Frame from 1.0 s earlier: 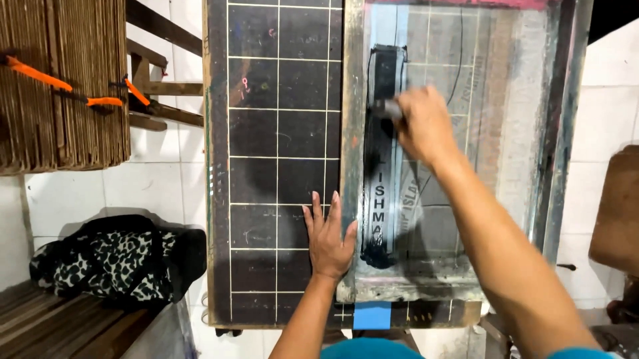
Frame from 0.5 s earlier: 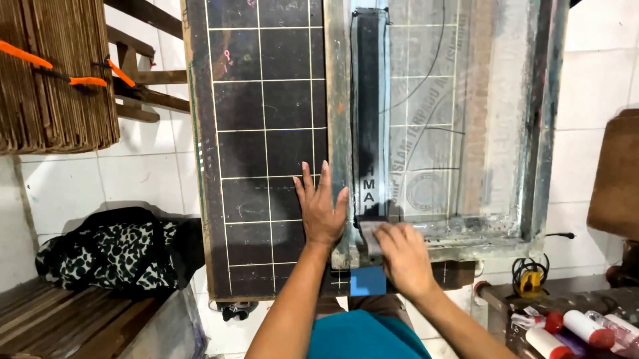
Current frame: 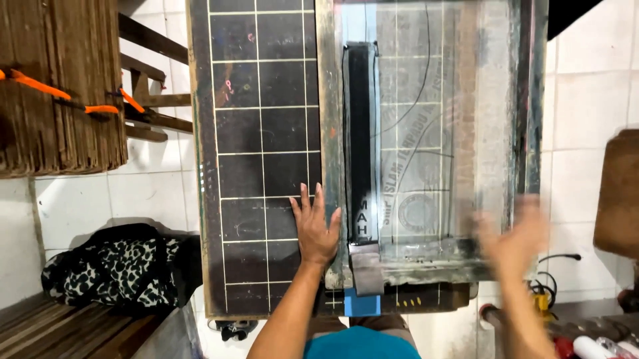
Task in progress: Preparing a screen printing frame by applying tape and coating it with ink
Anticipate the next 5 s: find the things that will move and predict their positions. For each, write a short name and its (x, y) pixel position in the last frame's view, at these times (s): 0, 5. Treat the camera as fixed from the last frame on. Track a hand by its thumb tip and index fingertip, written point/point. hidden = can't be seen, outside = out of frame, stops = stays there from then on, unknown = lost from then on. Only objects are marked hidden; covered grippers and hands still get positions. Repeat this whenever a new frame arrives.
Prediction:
screen printing frame: (431, 120) outside
left hand: (340, 210)/(319, 188) outside
right hand: (488, 213)/(509, 206) outside

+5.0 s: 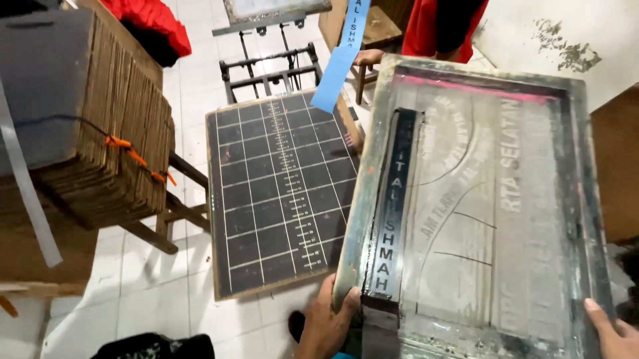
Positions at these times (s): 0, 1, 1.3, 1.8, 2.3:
screen printing frame: (477, 219) (313, 209) (305, 202) (293, 189) (283, 182)
small gray squeegee: (380, 327) (380, 327) (380, 327) (261, 283) (262, 249)
left hand: (355, 289)/(348, 277) (236, 276)/(242, 281) (237, 274)/(245, 281) (233, 269)/(233, 273) (229, 257)/(229, 257)
right hand: (587, 298)/(601, 325) (378, 219)/(385, 232) (376, 220)/(385, 229) (269, 309)/(258, 280) (271, 252)/(276, 248)

